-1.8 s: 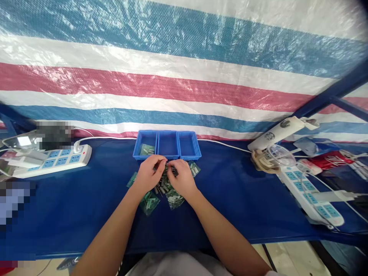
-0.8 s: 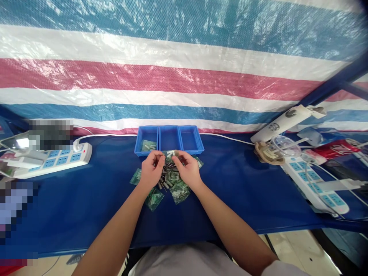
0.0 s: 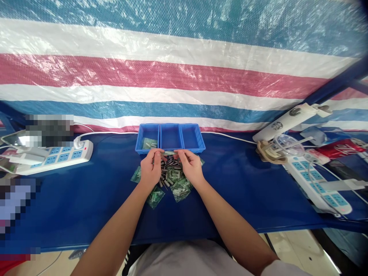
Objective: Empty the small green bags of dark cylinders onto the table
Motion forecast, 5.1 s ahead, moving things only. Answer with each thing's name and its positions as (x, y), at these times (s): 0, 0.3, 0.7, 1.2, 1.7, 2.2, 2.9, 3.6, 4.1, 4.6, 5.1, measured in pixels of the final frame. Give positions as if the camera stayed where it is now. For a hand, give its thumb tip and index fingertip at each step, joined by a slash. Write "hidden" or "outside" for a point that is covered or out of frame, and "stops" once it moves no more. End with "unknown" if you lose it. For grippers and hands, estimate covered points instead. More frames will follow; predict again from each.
left hand: (160, 153)/(163, 152) (162, 154)/(163, 151) (163, 154)/(160, 148) (164, 154)/(164, 152) (161, 154)/(164, 151) (163, 155)/(164, 152) (163, 154)/(163, 154) (163, 156)/(163, 153) (169, 157)/(170, 155) (163, 155)/(164, 151) (166, 157)/(161, 157)
right hand: (179, 151)/(174, 153) (175, 154)/(174, 154) (176, 154)/(179, 151) (178, 151)/(180, 147) (178, 153)/(176, 152) (178, 152)/(176, 151) (178, 153)/(179, 149) (178, 152)/(178, 151) (175, 155)/(178, 151) (176, 154)/(175, 151) (176, 155)/(179, 152)

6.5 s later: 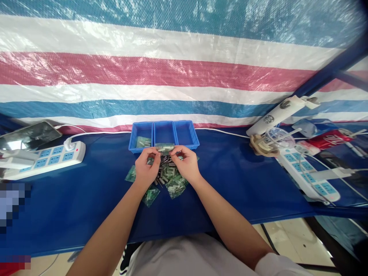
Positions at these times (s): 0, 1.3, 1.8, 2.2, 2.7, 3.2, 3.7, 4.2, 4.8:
small green bag of cylinders: (164, 149) (161, 144) (163, 150) (164, 152) (163, 151) (164, 146) (166, 157) stops

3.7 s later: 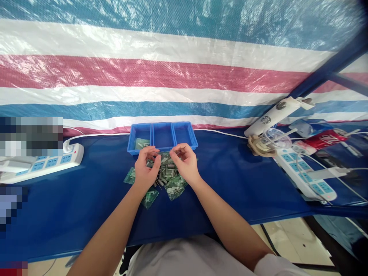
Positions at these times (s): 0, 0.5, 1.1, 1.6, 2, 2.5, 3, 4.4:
left hand: (160, 157)/(156, 148) (159, 156)/(160, 154) stops

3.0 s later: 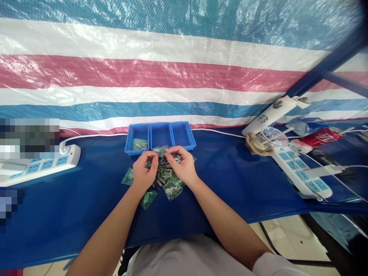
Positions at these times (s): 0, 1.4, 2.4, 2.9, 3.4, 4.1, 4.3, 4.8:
right hand: (167, 154)/(167, 153) (167, 154)/(167, 154) (171, 158)/(166, 154) (169, 156)/(166, 155) (168, 156)/(166, 154) (164, 159)/(161, 158) stops

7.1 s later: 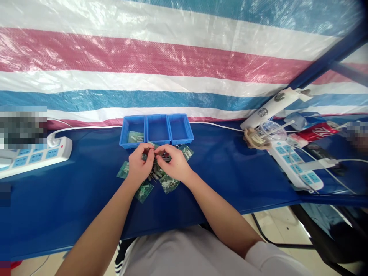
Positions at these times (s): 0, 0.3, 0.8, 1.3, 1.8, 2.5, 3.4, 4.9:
left hand: (152, 150)/(153, 149) (152, 150)/(154, 149) (152, 151)/(154, 149) (152, 150)/(154, 147) (153, 151)/(148, 141) (150, 148)/(151, 147) (151, 149)/(150, 148) (148, 149)/(151, 143)
right hand: (158, 157)/(155, 154) (158, 159)/(154, 154) (158, 158)/(154, 155) (161, 154)/(157, 149) (163, 147)/(164, 146) (163, 145)/(164, 146) (163, 145)/(165, 144) (163, 148)/(163, 140)

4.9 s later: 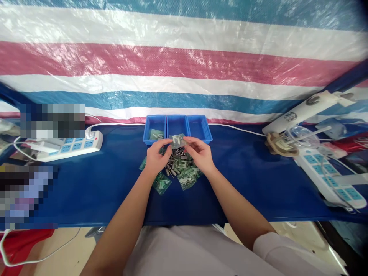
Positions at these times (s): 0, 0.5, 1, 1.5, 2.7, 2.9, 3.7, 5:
small green bag of cylinders: (178, 141) (156, 131) (157, 135) stops
small green bag of cylinders: hidden hidden hidden hidden (179, 150) (180, 147) (177, 140) (178, 143)
left hand: (169, 146)/(172, 141) (153, 137)/(152, 133) (160, 141)/(161, 138) (164, 142)/(164, 139) (172, 146)/(175, 143) (175, 147)/(174, 143) (170, 145)/(170, 140) (168, 145)/(173, 142)
right hand: (185, 146)/(184, 139) (190, 143)/(187, 141) (186, 147)/(182, 145) (182, 151)/(177, 149) (185, 146)/(185, 147) (187, 142)/(188, 143) stops

